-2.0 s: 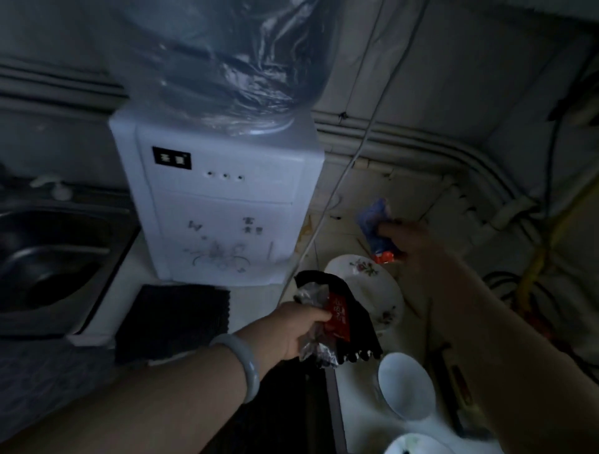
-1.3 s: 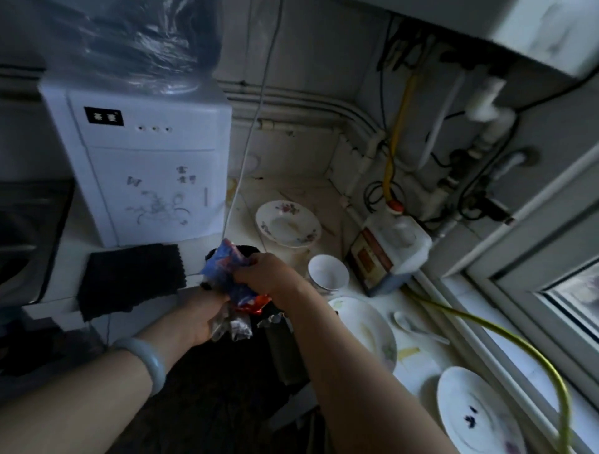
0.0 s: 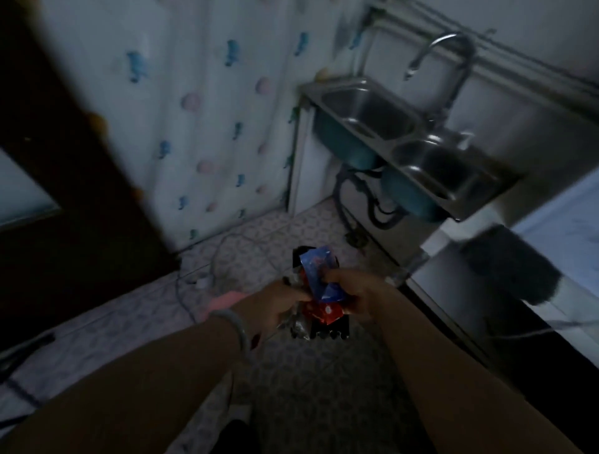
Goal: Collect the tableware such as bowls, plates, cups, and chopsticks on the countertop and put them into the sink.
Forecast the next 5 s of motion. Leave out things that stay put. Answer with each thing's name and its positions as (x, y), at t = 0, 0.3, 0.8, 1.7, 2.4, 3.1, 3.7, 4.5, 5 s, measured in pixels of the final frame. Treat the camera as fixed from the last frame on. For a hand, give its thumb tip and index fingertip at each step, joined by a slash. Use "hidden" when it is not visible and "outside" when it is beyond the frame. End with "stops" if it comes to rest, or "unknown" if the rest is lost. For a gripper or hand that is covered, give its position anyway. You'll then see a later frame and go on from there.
black, silver and red wrappers: (311, 320) (238, 313) (202, 321) (224, 325) hidden hidden hidden hidden hidden
blue and red wrapper: (322, 284) (252, 282) (219, 310) (229, 311) hidden hidden hidden hidden hidden
left hand: (316, 303)/(324, 295) (240, 294)/(245, 291) (204, 312)/(208, 312) (226, 309)/(229, 313) (222, 299)/(230, 302) (372, 412)/(373, 437) unknown
right hand: (317, 283)/(317, 285) (249, 280)/(252, 285) (213, 310)/(215, 310) (237, 316)/(234, 318) (244, 303)/(240, 306) outside unknown

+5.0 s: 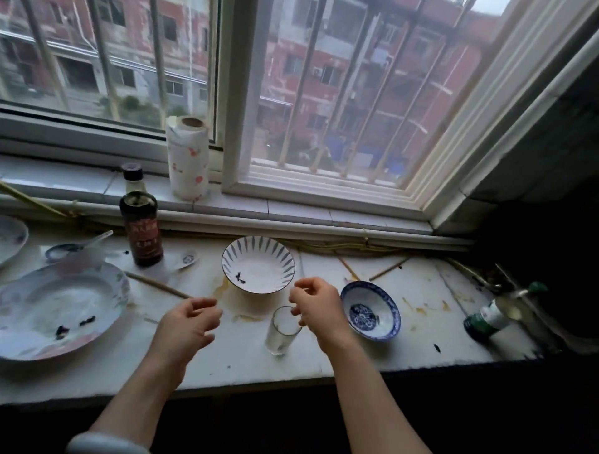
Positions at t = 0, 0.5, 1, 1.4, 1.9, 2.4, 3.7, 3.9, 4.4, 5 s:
clear drinking glass: (283, 330) (291, 324) (237, 317) (69, 329) (2, 315) outside outside outside outside outside
white ceramic spoon with blue motif: (174, 328) (174, 328) (174, 328) (152, 323) (164, 282) (174, 245) (178, 251) (183, 244) (183, 246) (175, 250)
left hand: (221, 310)/(220, 304) (305, 334)/(291, 291) (249, 321)/(233, 288) (89, 331)/(64, 292) (17, 319)/outside outside outside outside outside outside
right hand: (294, 292)/(291, 289) (310, 262)/(307, 262) (223, 271)/(220, 273) (153, 332)/(160, 323) (169, 307)/(166, 311) (174, 249)/(176, 258) (182, 262)/(184, 267) (190, 251)/(191, 257) (189, 257)/(187, 261) (187, 260)/(193, 250)

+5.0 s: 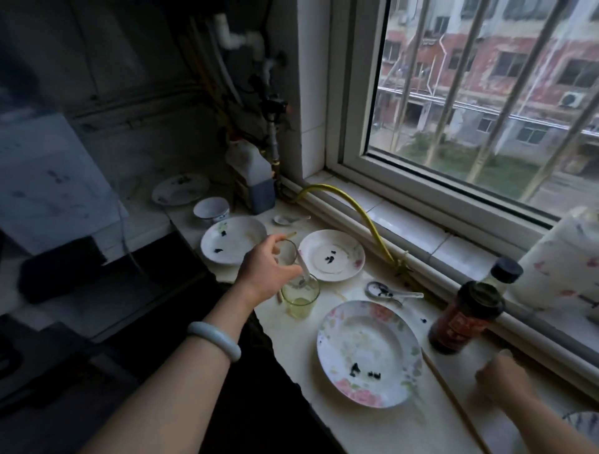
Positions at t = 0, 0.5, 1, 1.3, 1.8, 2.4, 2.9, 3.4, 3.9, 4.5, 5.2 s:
clear drinking glass: (291, 263) (306, 275) (305, 286) (303, 285) (299, 285) (299, 285) (299, 285) (299, 285) hidden hidden hidden
white ceramic spoon with blue motif: (487, 363) (472, 360) (383, 293) (388, 267) (389, 268) (324, 215) (261, 199) (223, 203) (201, 216) (223, 206) (217, 192)
white ceramic spoon with blue motif: (485, 370) (478, 370) (397, 306) (399, 278) (395, 280) (335, 230) (271, 224) (239, 229) (216, 233) (241, 223) (236, 210)
white ceramic spoon with dark residue: (387, 292) (387, 292) (387, 292) (387, 292) (381, 284) (316, 223) (269, 227) (238, 232) (214, 235) (239, 224) (234, 210)
white ceramic spoon: (287, 220) (287, 220) (287, 220) (287, 220) (287, 220) (287, 220) (287, 220) (287, 220) (282, 217) (237, 202) (231, 206)
left hand: (301, 267)/(285, 235) (309, 284)/(310, 254) (304, 295)/(309, 266) (309, 293)/(308, 259) (292, 246)/(288, 235) (304, 210)/(313, 215) (262, 203)/(289, 205) (240, 210)/(253, 212) (208, 210)/(216, 212) (227, 205)/(244, 206) (227, 193)/(231, 190)
right hand: (491, 378)/(502, 368) (485, 389)/(482, 376) (405, 320)/(403, 317) (407, 296)/(402, 296) (405, 294)/(404, 297) (320, 245)/(327, 251) (268, 216)/(274, 216) (231, 212)/(236, 220) (296, 219)/(294, 213) (256, 207)/(244, 210) (229, 205)/(219, 211)

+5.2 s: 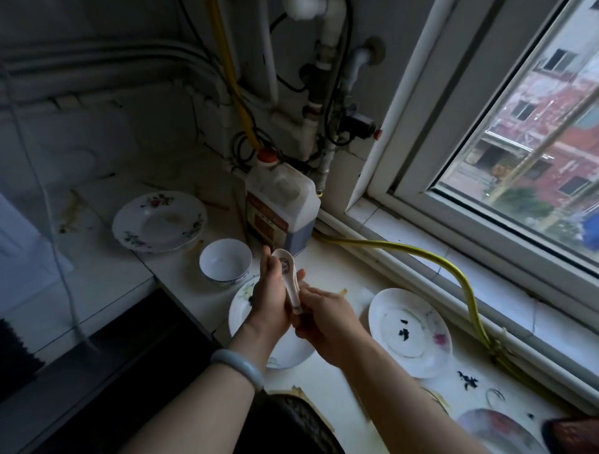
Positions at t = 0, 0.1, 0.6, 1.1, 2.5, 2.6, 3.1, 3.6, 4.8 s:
clear drinking glass: hidden hidden hidden hidden (423, 415) (422, 413) (444, 335) (450, 312) (437, 310)
green glass cup: (436, 403) (436, 403) (436, 403) hidden (417, 421) (415, 420) (432, 339) (439, 318) (427, 315)
small white bowl: (226, 261) (226, 261) (226, 261) (227, 262) (303, 305) (299, 309) (317, 327) (396, 337) (417, 331)
white ceramic spoon with blue motif: (288, 276) (285, 277) (253, 277) (211, 280) (278, 341) (273, 347) (289, 370) (369, 360) (394, 330)
white ceramic spoon with blue motif: (287, 279) (284, 280) (252, 280) (210, 282) (274, 341) (270, 346) (284, 369) (363, 358) (390, 331)
white ceramic spoon with dark residue: (285, 281) (282, 281) (251, 281) (209, 285) (270, 340) (266, 345) (279, 366) (357, 357) (388, 333)
white ceramic spoon: (289, 282) (286, 282) (256, 281) (206, 286) (271, 347) (266, 354) (281, 376) (360, 364) (387, 334)
left hand: (275, 255)/(272, 244) (272, 255)/(273, 247) (262, 260)/(269, 263) (220, 263)/(200, 270) (284, 321)/(271, 313) (279, 327)/(267, 319) (297, 346)/(283, 339) (377, 343)/(355, 330) (401, 318)/(381, 306)
right hand: (299, 290)/(284, 300) (290, 283)/(280, 306) (258, 292)/(253, 293) (278, 268)/(276, 269) (429, 408)/(411, 389) (428, 405)/(412, 390) (459, 339)/(430, 315) (479, 321)/(455, 309) (449, 313)/(443, 314)

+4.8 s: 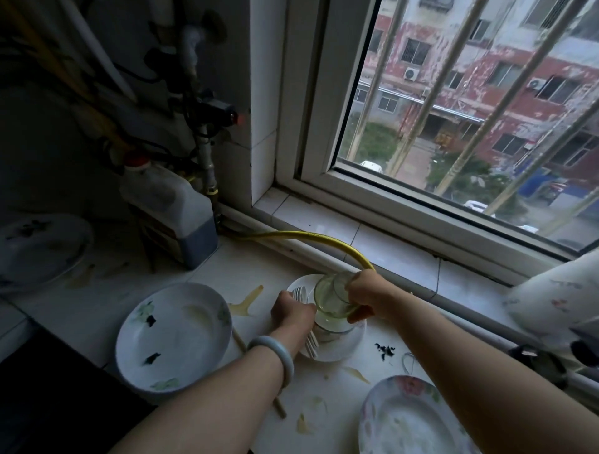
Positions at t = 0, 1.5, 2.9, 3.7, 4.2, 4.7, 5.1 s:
white ceramic spoon with blue motif: (305, 318) (307, 333) (298, 315) stops
white ceramic spoon with blue motif: (303, 320) (304, 333) hidden hidden hidden hidden hidden
white ceramic spoon with dark residue: (301, 322) (302, 335) hidden hidden hidden hidden hidden
white ceramic spoon: (299, 324) (300, 337) hidden hidden hidden hidden hidden
wooden chopstick: (259, 374) (259, 374) (211, 299) outside outside outside outside
wooden chopstick: (146, 227) (146, 227) (146, 227) (146, 227) (146, 225) (121, 213) (115, 210)
left hand: (311, 305)/(294, 296) (305, 295)/(294, 290) (90, 309)/(92, 304) outside outside outside outside
right hand: (353, 290)/(350, 292) (359, 290)/(371, 282) (232, 325)/(230, 331) (65, 274)/(74, 278) (127, 255)/(136, 249) (100, 232)/(114, 233) (91, 220)/(107, 220)

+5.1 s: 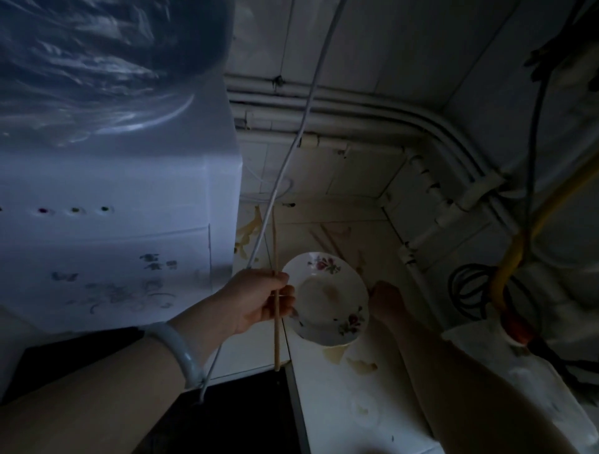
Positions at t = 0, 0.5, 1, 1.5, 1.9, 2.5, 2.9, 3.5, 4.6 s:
wooden chopstick: (276, 292) (286, 289) (286, 289) (328, 288) (357, 353) outside hidden hidden hidden
wooden chopstick: (379, 282) (375, 274) (371, 266) (330, 276) (359, 339) outside outside outside outside
wooden chopstick: (337, 248) (342, 268) (371, 263) (322, 286) (374, 437) hidden hidden hidden hidden
left hand: (289, 281)/(290, 284) (299, 284)/(301, 285) (299, 287)/(301, 286) (338, 285)/(347, 286) (365, 344)/(375, 340) outside unknown
right hand: (369, 291)/(375, 294) (366, 305)/(376, 310) (376, 300)/(388, 313) (339, 333)/(347, 335) (391, 409)/(390, 413) outside unknown

